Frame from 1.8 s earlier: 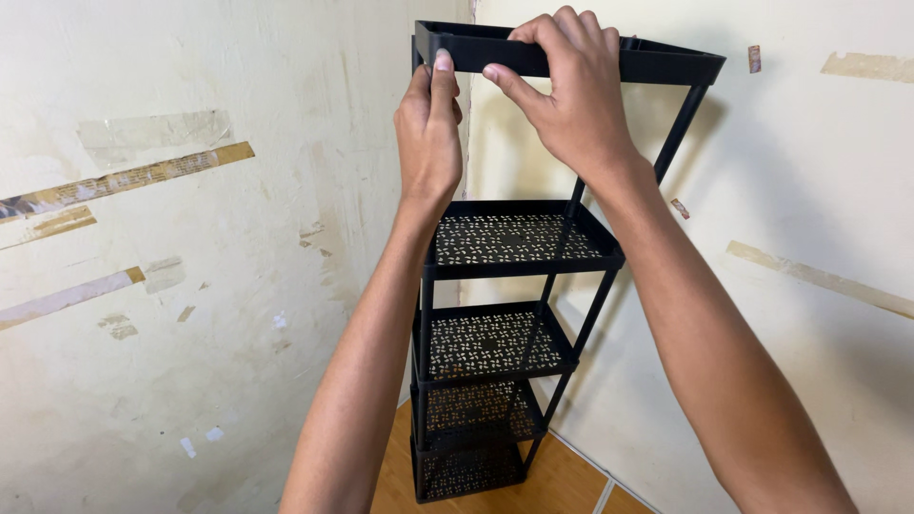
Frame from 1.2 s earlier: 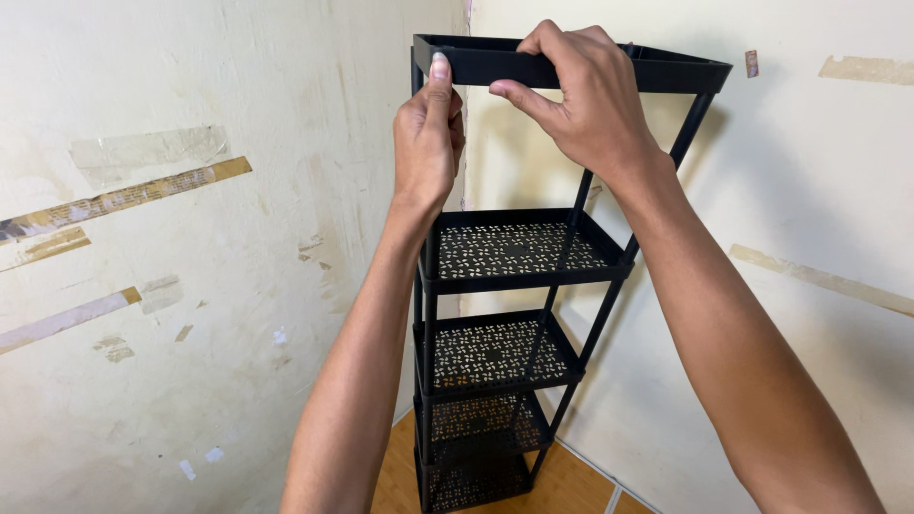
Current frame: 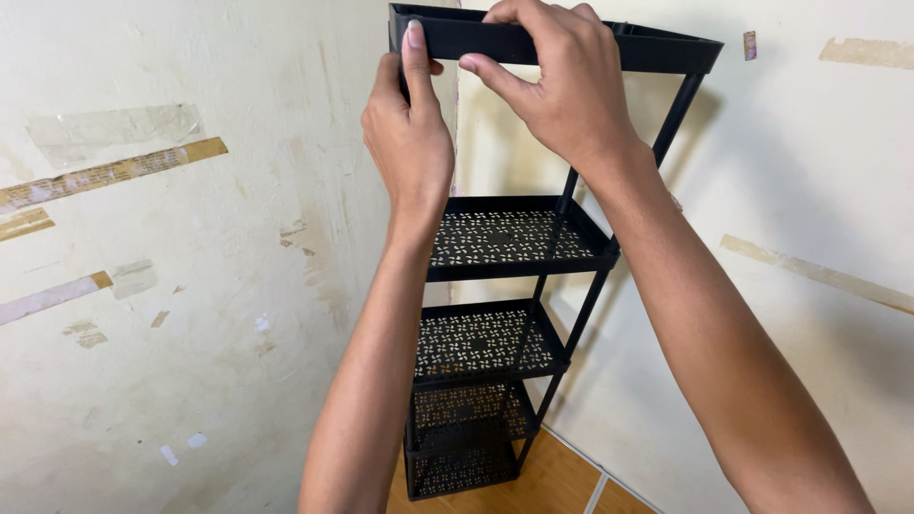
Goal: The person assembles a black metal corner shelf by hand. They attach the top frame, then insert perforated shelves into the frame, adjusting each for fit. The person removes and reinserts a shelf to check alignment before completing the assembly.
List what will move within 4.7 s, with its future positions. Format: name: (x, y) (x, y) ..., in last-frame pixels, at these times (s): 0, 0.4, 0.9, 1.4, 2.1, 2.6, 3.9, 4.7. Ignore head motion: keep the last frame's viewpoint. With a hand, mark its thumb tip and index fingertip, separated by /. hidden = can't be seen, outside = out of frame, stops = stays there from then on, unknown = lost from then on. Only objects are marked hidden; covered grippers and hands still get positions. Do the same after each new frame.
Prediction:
black perforated shelf tray: (554, 43) (552, 40) (561, 43) (566, 37) (573, 40) (532, 37) (528, 38) (513, 46)
left hand: (409, 40)/(435, 80) (408, 28)/(422, 110) (409, 16)/(410, 100) (412, 24)/(433, 102) (418, 18)/(415, 104) (387, 29)/(376, 106) (386, 126)/(350, 41) (553, 97)/outside
right hand: (473, 64)/(498, 31) (470, 65)/(499, 30) (471, 66)/(498, 30) (462, 67)/(500, 35) (470, 69)/(499, 32) (589, 73)/(610, 44) (637, 87)/(662, 54) (588, 82)/(585, 26)

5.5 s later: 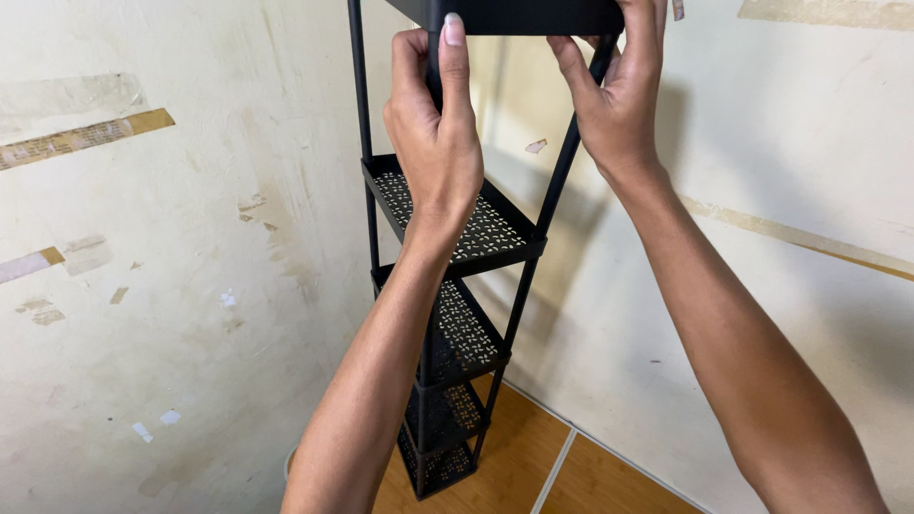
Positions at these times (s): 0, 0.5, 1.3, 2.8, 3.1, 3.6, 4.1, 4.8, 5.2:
black perforated shelf tray: (507, 13) (514, 13) (505, 8) outside (506, 1) (514, 10) (514, 8) outside outside
black tiered shelf rack: (454, 303) (468, 305) (469, 307) (469, 312) (472, 313) (474, 314) (477, 311) (473, 308) (470, 293)
left hand: (450, 39)/(459, 69) (439, 34)/(455, 70) (432, 20)/(457, 69) (432, 11)/(461, 68) (426, 9)/(432, 89) (440, 7)/(460, 78) outside/(441, 82) (442, 25)/outside (455, 30)/outside
right hand: (553, 36)/outside (544, 42)/outside (536, 15)/outside (542, 12)/outside (540, 11)/outside (551, 5)/outside (548, 4)/(559, 0) (556, 8)/outside outside

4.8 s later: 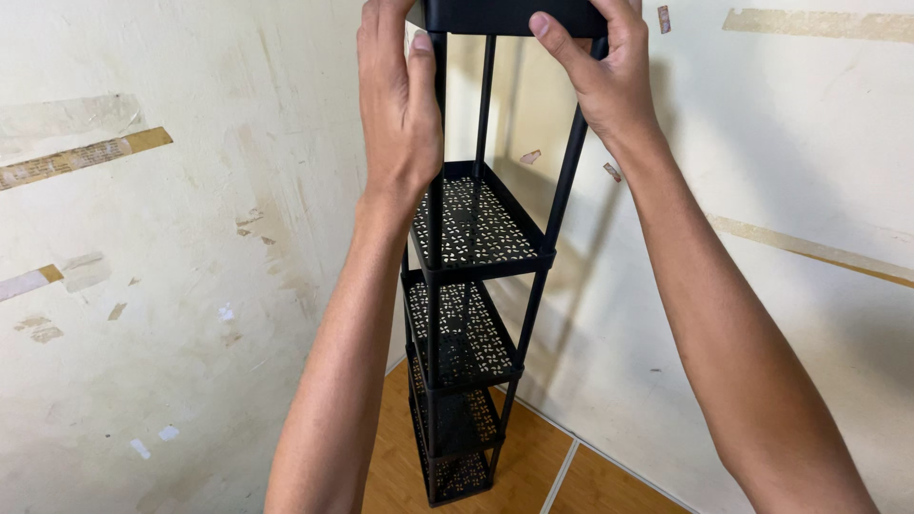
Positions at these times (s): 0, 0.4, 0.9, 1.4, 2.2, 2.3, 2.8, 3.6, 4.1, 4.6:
black perforated shelf tray: (500, 14) outside outside (489, 2) outside outside (452, 23) (406, 258) (447, 376) (515, 418)
black tiered shelf rack: (464, 311) (460, 295) (468, 270) (474, 259) (478, 231) (469, 338) stops
left hand: (428, 44)/outside (441, 48)/outside (485, 68)/outside (522, 57)/outside (428, 20)/outside (429, 14)/outside (363, 79)/(366, 54) (328, 313)/(332, 306) (342, 344)/(333, 316) (423, 359)/(426, 335)
right hand: (536, 26)/outside (559, 10)/outside outside outside/(601, 6) outside outside (566, 27)/outside (505, 249)/(501, 231) (543, 341)/(536, 324) (616, 404)/(606, 389)

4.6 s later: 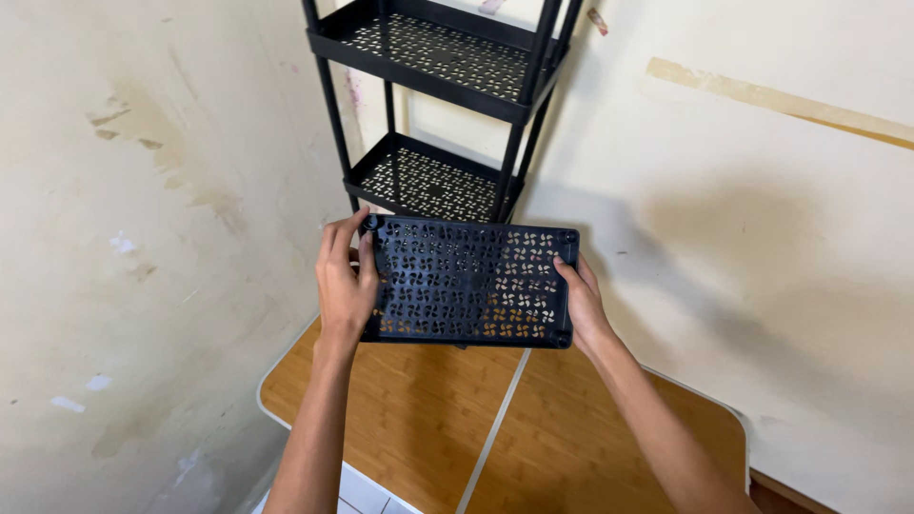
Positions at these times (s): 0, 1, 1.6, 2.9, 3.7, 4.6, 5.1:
black perforated shelf tray: (466, 281) (686, 352) (734, 383) (700, 452) (654, 427) stops
left hand: (365, 233)/(365, 207) (649, 292)/(649, 269) (714, 367)/(712, 323) (683, 423)/(677, 394) (695, 395)/(710, 375) (691, 341)/(690, 331) (645, 290)/(647, 282)
right hand: (557, 259)/(547, 248) (848, 385)/(867, 362) (888, 432)/outside (799, 470)/(817, 455) (816, 426)/(825, 404) (772, 353)/(764, 330) (708, 299)/(703, 271)

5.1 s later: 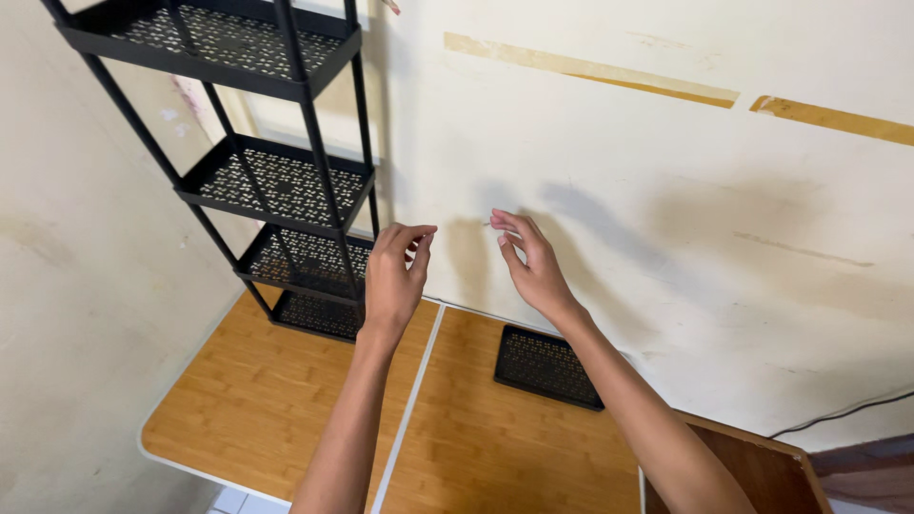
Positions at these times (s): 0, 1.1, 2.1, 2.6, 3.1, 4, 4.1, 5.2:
black tiered shelf rack: (278, 183) (310, 197) (305, 205) stops
left hand: (429, 237)/(433, 229) (269, 80)/(271, 94) (261, 66)/(245, 95) (259, 70)/(244, 100) (255, 70)/(240, 103) (261, 71)/(241, 100) (256, 70)/(239, 100) (243, 77)/(241, 96)
right hand: (500, 238)/(492, 212) (315, 74)/(312, 30) (341, 0)/(345, 39) outside/(351, 52) (327, 6)/(335, 32) (338, 10)/(356, 38) (330, 41)/(347, 36) (356, 80)/(357, 55)

